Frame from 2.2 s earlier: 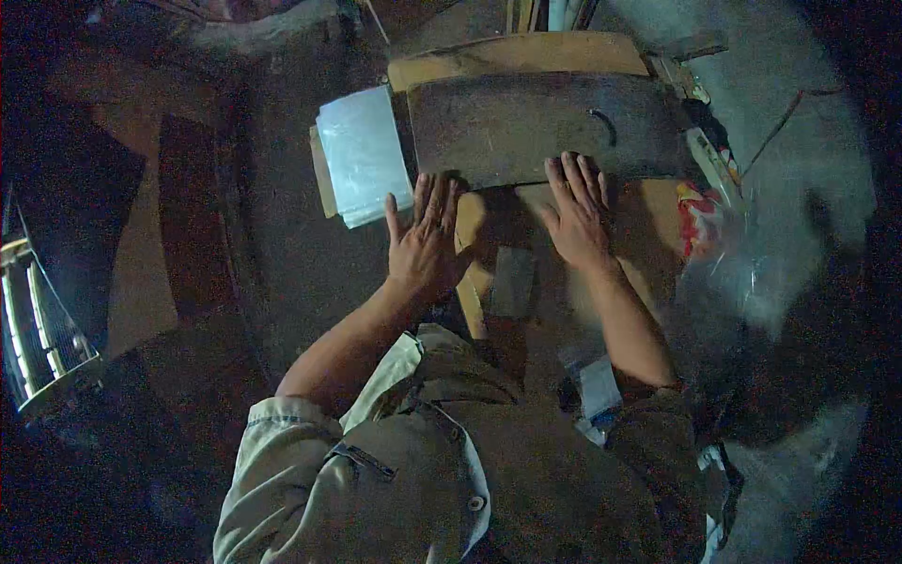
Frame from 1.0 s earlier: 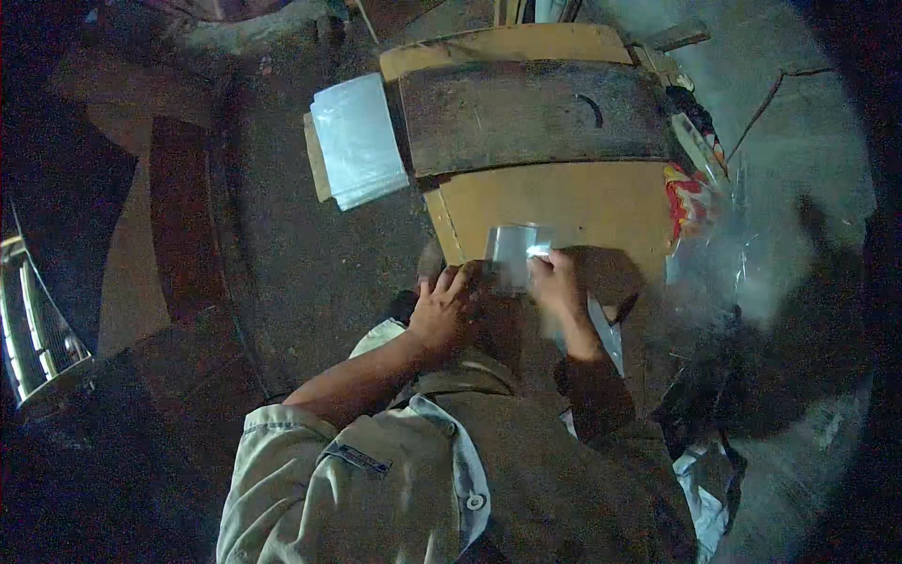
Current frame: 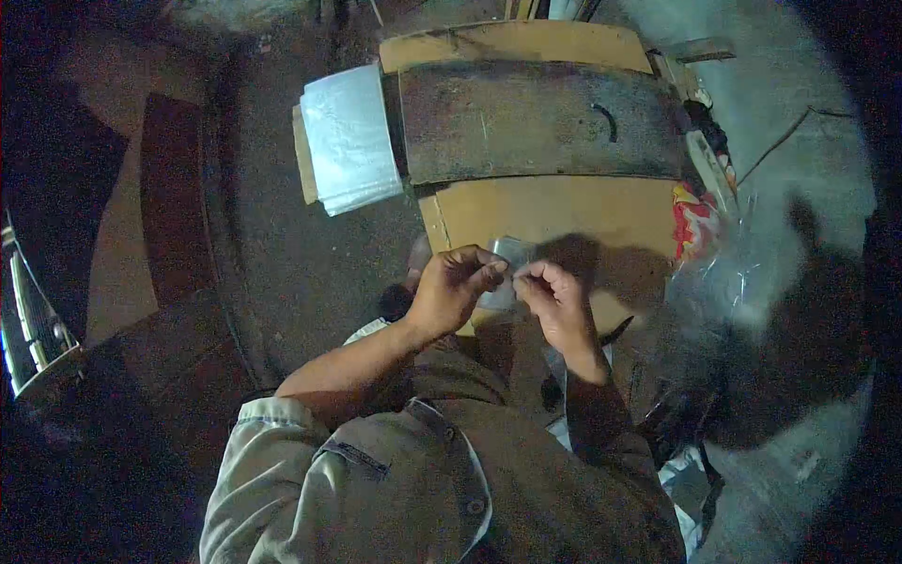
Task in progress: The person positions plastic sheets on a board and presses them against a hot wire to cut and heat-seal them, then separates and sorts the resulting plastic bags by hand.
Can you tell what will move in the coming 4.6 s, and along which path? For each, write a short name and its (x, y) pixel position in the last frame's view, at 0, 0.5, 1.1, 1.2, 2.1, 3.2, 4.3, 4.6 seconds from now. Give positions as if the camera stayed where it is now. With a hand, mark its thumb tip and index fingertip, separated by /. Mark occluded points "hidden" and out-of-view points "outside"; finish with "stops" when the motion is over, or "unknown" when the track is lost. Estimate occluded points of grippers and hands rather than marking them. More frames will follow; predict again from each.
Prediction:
small clear plastic piece: (507, 274) (499, 221) (506, 205) (505, 193) hidden hidden hidden hidden
curved dark incense stick: (609, 120) (609, 120) (609, 120) (609, 120) (606, 117) (510, 164) (602, 97) (605, 99)
left hand: (501, 267)/(502, 269) (468, 224)/(458, 202) (520, 242)/(501, 185) (526, 234)/(501, 175) (522, 233)/(497, 176) (522, 234)/(497, 175) (518, 236)/(506, 181) (503, 292)/(486, 248)
right hand: (516, 285)/(514, 282) (512, 201)/(510, 205) (521, 218)/(525, 197) (519, 206)/(518, 190) (602, 131)/(615, 127) (525, 169)/(524, 159) (605, 111)/(620, 108) (521, 196)/(523, 195)

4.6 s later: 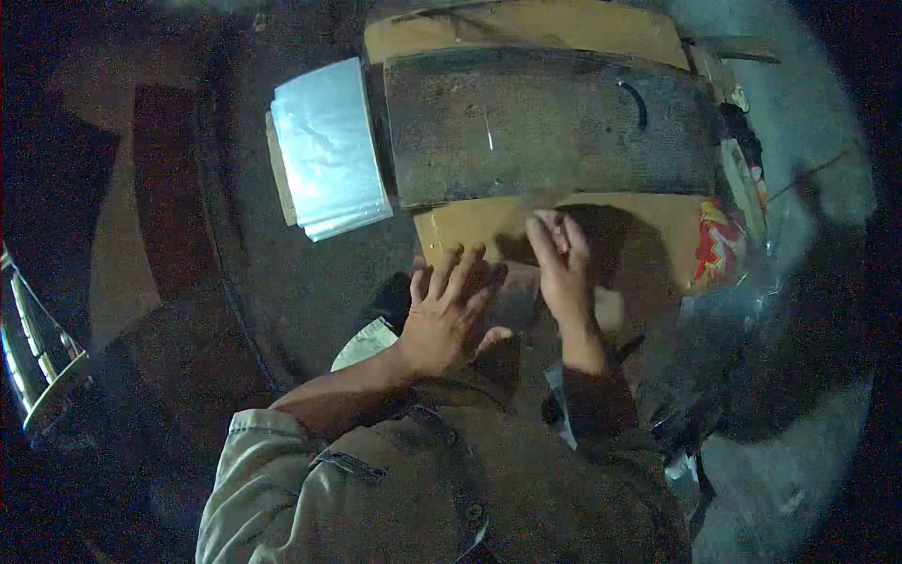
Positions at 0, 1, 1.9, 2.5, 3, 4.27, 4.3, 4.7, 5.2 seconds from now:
large clear plastic sheet: (528, 124) (526, 134) (525, 310) (478, 420) (455, 545) (519, 128) stops
left hand: (505, 332)/(488, 280) (424, 283)/(439, 272) (337, 398)/(417, 369) (293, 496)/(357, 501) outside (462, 244)/(450, 176) (459, 239)/(447, 171) (435, 202)/(427, 134) (455, 213)/(438, 141)
right hand: (532, 225)/(535, 221) (506, 186)/(504, 199) (572, 406)/(566, 395) (597, 488)/(585, 488) outside (566, 96)/(590, 79) (571, 99)/(600, 78) (520, 163)/(536, 108) (532, 163)/(541, 115)

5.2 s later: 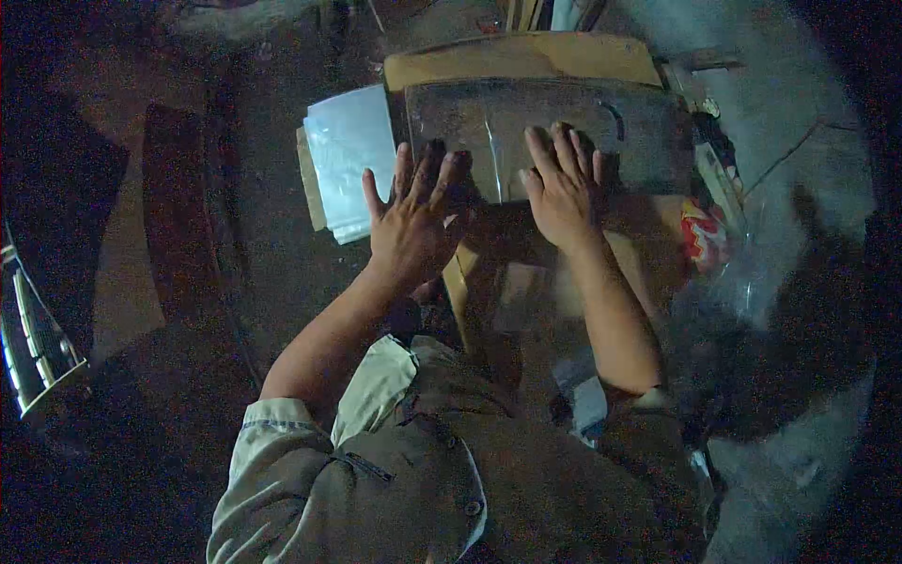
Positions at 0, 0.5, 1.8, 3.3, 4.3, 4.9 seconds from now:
large clear plastic sheet: (516, 144) (521, 140) (534, 143) stops
small clear plastic piece: hidden hidden hidden (526, 310) (519, 294) (519, 290)
left hand: (467, 215)/(454, 154) (460, 218)/(452, 155) (478, 352)/(496, 313) (522, 327)/(521, 327) (509, 315)/(501, 298) (495, 316)/(482, 271)
right hand: (528, 173)/(533, 133) (530, 173)/(537, 133) (529, 302)/(542, 299) (541, 337)/(540, 333) (573, 315)/(571, 315) (568, 313)/(566, 316)

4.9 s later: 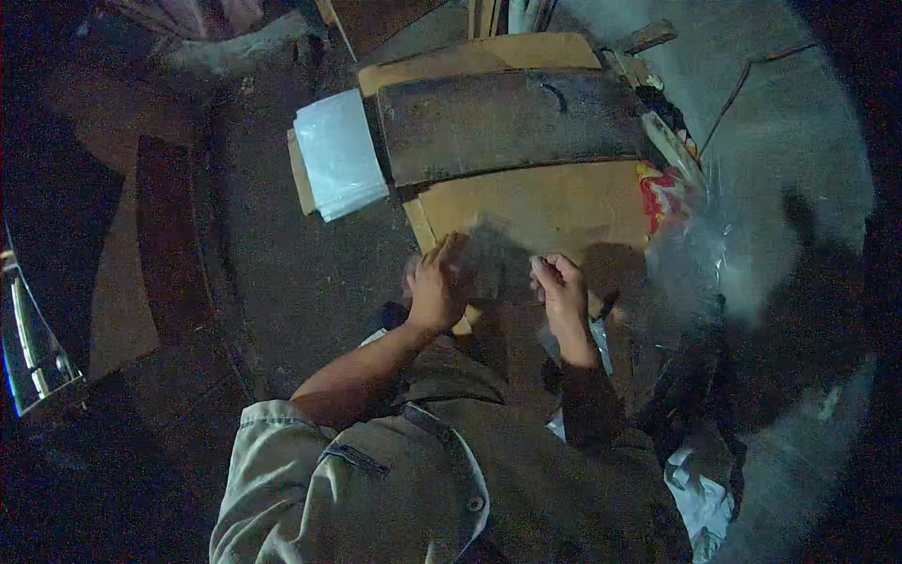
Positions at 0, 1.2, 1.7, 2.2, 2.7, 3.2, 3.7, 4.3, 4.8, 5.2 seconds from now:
small clear plastic piece: (488, 247) (483, 253) (482, 257) (479, 256) (478, 252) (475, 243) (471, 217) (481, 204) (478, 192) hidden
left hand: (469, 274)/(452, 233) (471, 261)/(475, 272) (464, 257)/(471, 262) (455, 256)/(463, 262) (436, 256)/(447, 262) (459, 220)/(463, 225) (439, 216)/(431, 201) (497, 227)/(473, 182) stops
right hand: (536, 260)/(535, 266) (498, 271)/(498, 271) (497, 265)/(496, 267) (495, 263)/(498, 265) (505, 248)/(516, 236) (487, 239)/(486, 235) (478, 184)/(476, 188) (488, 193)/(487, 185) (488, 183)/(488, 184) (549, 113)/(568, 110)

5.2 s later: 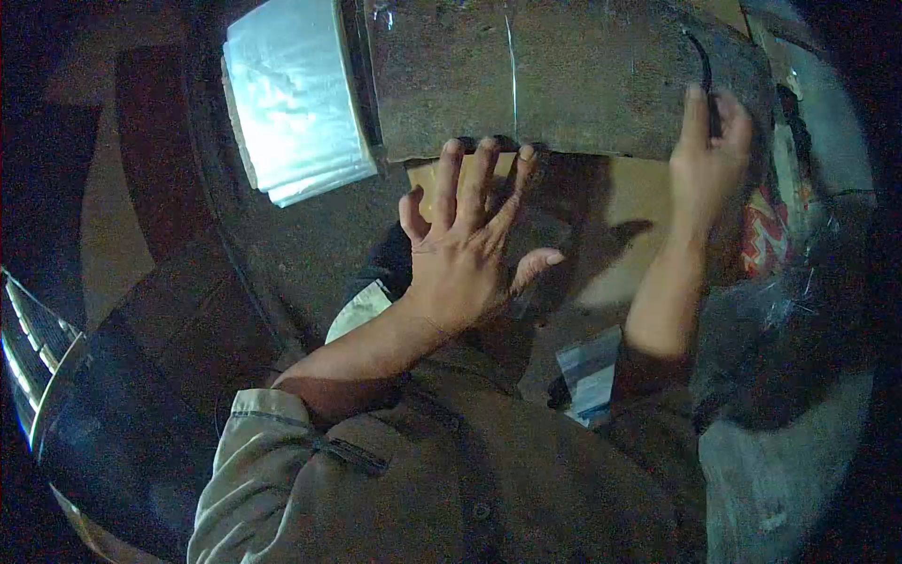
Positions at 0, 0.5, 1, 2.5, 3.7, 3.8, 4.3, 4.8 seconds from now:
large clear plastic sheet: (552, 70) (552, 70) (552, 70) (552, 70) (534, 256) (507, 324) (553, 437) (728, 438)
curved dark incense stick: (703, 59) (698, 67) (559, 132) (698, 68) stops
left hand: (555, 256)/(529, 162) (554, 258)/(524, 161) (549, 255)/(524, 162) (531, 275)/(528, 203) (375, 318)/(438, 279) (381, 329)/(436, 302) (461, 437)/(480, 424) (475, 479)/(489, 449)
right hand: (692, 88)/(715, 91) (705, 95)/(711, 96) (592, 162)/(603, 154) (705, 91)/(718, 94) (506, 351)/(505, 356) (505, 390)/(498, 387) (547, 441)/(548, 429) (700, 442)/(701, 435)

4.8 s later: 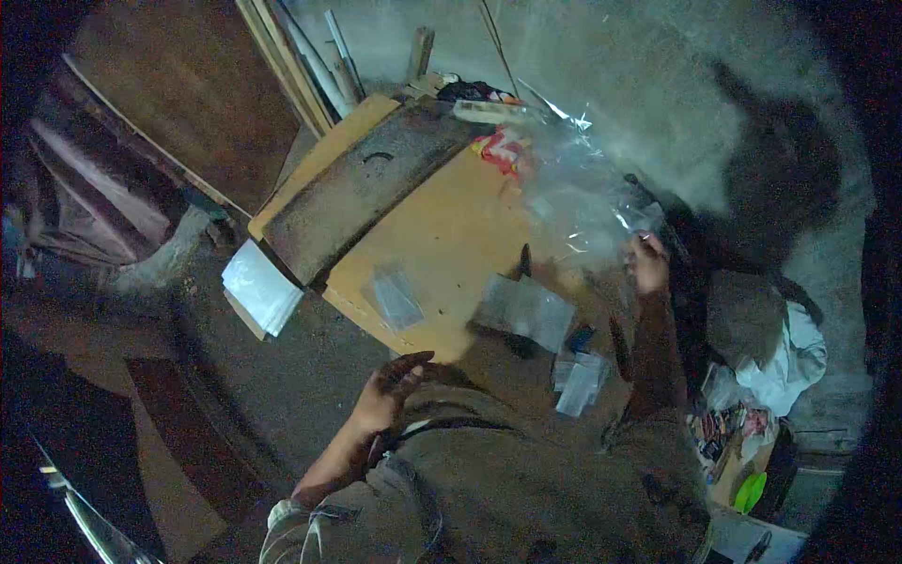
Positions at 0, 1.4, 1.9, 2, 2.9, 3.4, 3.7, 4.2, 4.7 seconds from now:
bundle of medium plastic bags: (528, 310) (528, 310) (528, 310) (528, 310) (525, 301) (585, 270) (541, 286) (494, 307) (440, 283)
left hand: (421, 370)/(428, 360) (419, 349)/(424, 342) (418, 355)/(423, 344) (425, 358)/(427, 346) (425, 365)/(432, 348) (441, 349)/(438, 329) (487, 326)/(471, 279) (457, 318)/(465, 332) (399, 280)/(404, 296)
right hand: (629, 239)/(627, 238) (662, 228)/(657, 224) (595, 267)/(607, 258) (541, 304)/(553, 281) (528, 324)/(536, 310) (609, 292)/(610, 285) (579, 306)/(574, 298) (548, 313)/(542, 314) (694, 299)/(694, 298)

